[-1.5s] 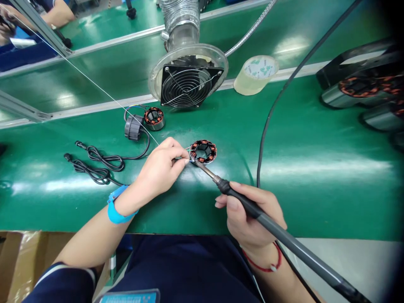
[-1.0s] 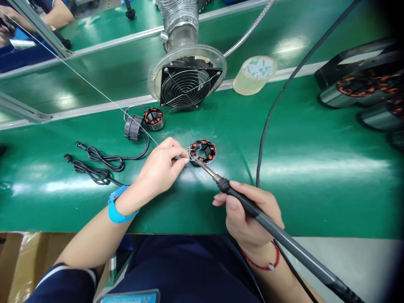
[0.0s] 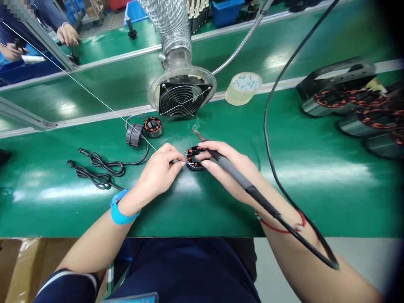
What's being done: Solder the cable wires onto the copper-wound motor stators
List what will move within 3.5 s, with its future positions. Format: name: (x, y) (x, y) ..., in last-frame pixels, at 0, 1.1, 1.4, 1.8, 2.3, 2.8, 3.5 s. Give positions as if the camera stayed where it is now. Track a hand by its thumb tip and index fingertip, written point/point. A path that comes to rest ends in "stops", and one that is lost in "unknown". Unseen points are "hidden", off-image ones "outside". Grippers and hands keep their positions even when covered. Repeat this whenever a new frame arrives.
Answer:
soldering iron: (235, 174) (209, 168) (212, 173) (215, 176) (216, 177) (198, 180) (206, 178)
solder wire: (117, 114) (101, 118) (102, 118) (104, 120) (106, 122) (105, 116) (101, 123)
copper-wound stator: (196, 158) (192, 168) (192, 175) (193, 176) (194, 176) (189, 176) (191, 172)
black cap with cable: (103, 181) (151, 180) (155, 181) (156, 179) (154, 179) (152, 180) (153, 188)
left hand: (181, 162)/(185, 167) (172, 162)/(168, 167) (180, 161)/(176, 168) (185, 165)/(181, 170) (181, 172)/(171, 175) (183, 173)/(171, 176) (185, 173)/(181, 184)
right hand: (203, 161)/(198, 148) (195, 162)/(187, 148) (200, 165)/(191, 151) (203, 167)/(193, 153) (204, 168)/(195, 153) (183, 181)/(181, 161) (191, 169)/(187, 158)

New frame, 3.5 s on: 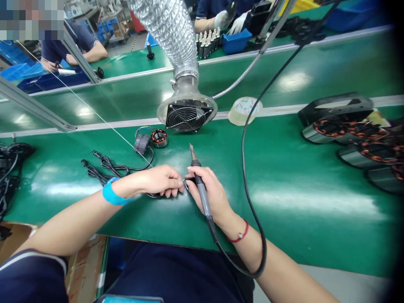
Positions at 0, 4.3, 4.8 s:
black cap with cable: hidden (6, 168) (26, 175)
left hand: (183, 183)/(179, 192) (21, 199)/(10, 198) outside

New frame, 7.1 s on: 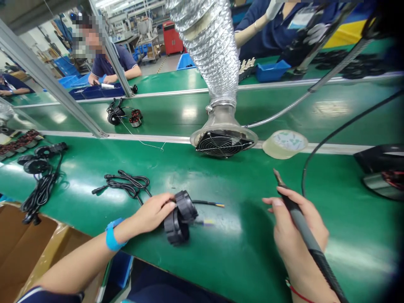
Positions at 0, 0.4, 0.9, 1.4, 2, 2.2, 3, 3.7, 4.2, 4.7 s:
soldering iron: (303, 227) (298, 228) hidden hidden outside outside outside outside stops
solder wire: (145, 143) (150, 150) (158, 160) (157, 162) (155, 160) (155, 158) stops
black cap with cable: (176, 227) (183, 238) stops
copper-wound stator: hidden hidden outside outside outside (314, 258) (270, 247) stops
copper-wound stator: hidden hidden hidden hidden hidden (313, 230) (241, 196) stops
copper-wound stator: hidden hidden hidden hidden hidden (360, 217) (267, 166) stops
right hand: (274, 197)/(276, 188) (277, 205)/(275, 194) unknown

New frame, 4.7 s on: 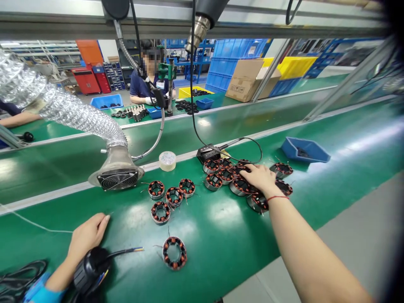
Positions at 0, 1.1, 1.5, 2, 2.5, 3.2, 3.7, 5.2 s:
soldering iron: (223, 146) (223, 146) (223, 146) (223, 146) (223, 146) (239, 165) (256, 184) (154, 221)
solder wire: (47, 230) (41, 227) (46, 227) (47, 230) (42, 227) (44, 228) (72, 197) (59, 205)
copper-wound stator: (174, 252) (174, 252) (174, 252) (174, 252) (174, 252) (174, 252) (174, 252) (136, 225)
copper-wound stator: (156, 189) (156, 189) (156, 189) (156, 189) (156, 189) (156, 189) (136, 196) hidden
copper-wound stator: (258, 201) (203, 238) stops
copper-wound stator: hidden (193, 173) (188, 174) (181, 178) stops
copper-wound stator: hidden hidden (198, 167) (183, 167) stops
copper-wound stator: (282, 188) (282, 188) (282, 188) (283, 190) (273, 195) (192, 206) stops
copper-wound stator: (281, 170) (281, 170) (281, 170) (283, 169) (267, 179) (197, 184) stops
left hand: (106, 217)/(102, 229) (108, 217)/(104, 228) (108, 218)/(106, 227) (107, 218)/(103, 229) (109, 218)/(105, 228) (110, 220)/(108, 228) (134, 207)/(137, 192) (130, 208)/(129, 214)
right hand: (241, 170)/(245, 166) (203, 170)/(204, 165) (196, 171)/(196, 170) (263, 168)/(268, 159) (263, 175)/(256, 174) unknown

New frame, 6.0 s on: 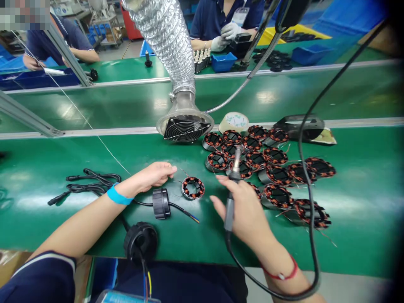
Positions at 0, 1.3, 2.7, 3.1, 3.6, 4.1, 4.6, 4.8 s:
soldering iron: (232, 198) (205, 191) (207, 210) (210, 208) (214, 205) (212, 207) stops
solder wire: (104, 146) (113, 147) (106, 143) (103, 145) (117, 142) (116, 145) (122, 139) (126, 138)
black cap with cable: (161, 204) (161, 204) (153, 197) (151, 198) (154, 203) (155, 204) (154, 200) (150, 195)
copper-wound stator: (193, 188) (196, 184) (201, 184) stops
left hand: (181, 170)/(169, 176) (188, 191)/(178, 199) (164, 184)/(162, 189) (160, 174)/(155, 185) (176, 174)/(174, 176) (176, 170)/(176, 170) (177, 192)/(180, 196) (183, 201)/(185, 206)
right hand: (213, 195)/(215, 180) (190, 192)/(197, 174) (195, 206)/(192, 194) (194, 201)/(195, 191) (191, 200)/(203, 186) (189, 201)/(202, 187) (191, 202)/(202, 189) (193, 202)/(203, 189)

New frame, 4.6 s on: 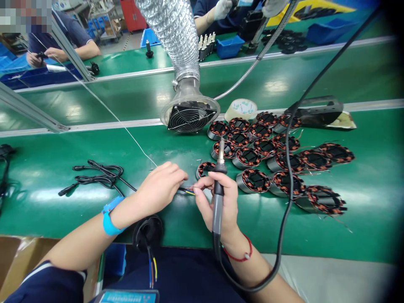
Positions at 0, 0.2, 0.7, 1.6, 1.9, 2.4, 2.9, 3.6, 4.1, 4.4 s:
soldering iron: (218, 197) (220, 198) (229, 190) (257, 203) (251, 199) (250, 200) (250, 200) (253, 203) (246, 194) (222, 175)
solder wire: (125, 128) (130, 127) (127, 132) (131, 135) (133, 134) stops
black cap with cable: (159, 187) (156, 182) (156, 177) (157, 167) stops
left hand: (182, 180)/(186, 185) (189, 189)/(191, 194) (190, 180)/(190, 186) (192, 160)/(191, 165) stops
right hand: (196, 189)/(208, 175) (199, 189)/(210, 175) (203, 182)/(216, 165) (232, 187)/(236, 182) (226, 184)/(228, 180) (227, 184)/(230, 180) (227, 185)/(230, 180) (227, 186)/(230, 181) (225, 181)/(229, 168) (208, 165)/(210, 148)

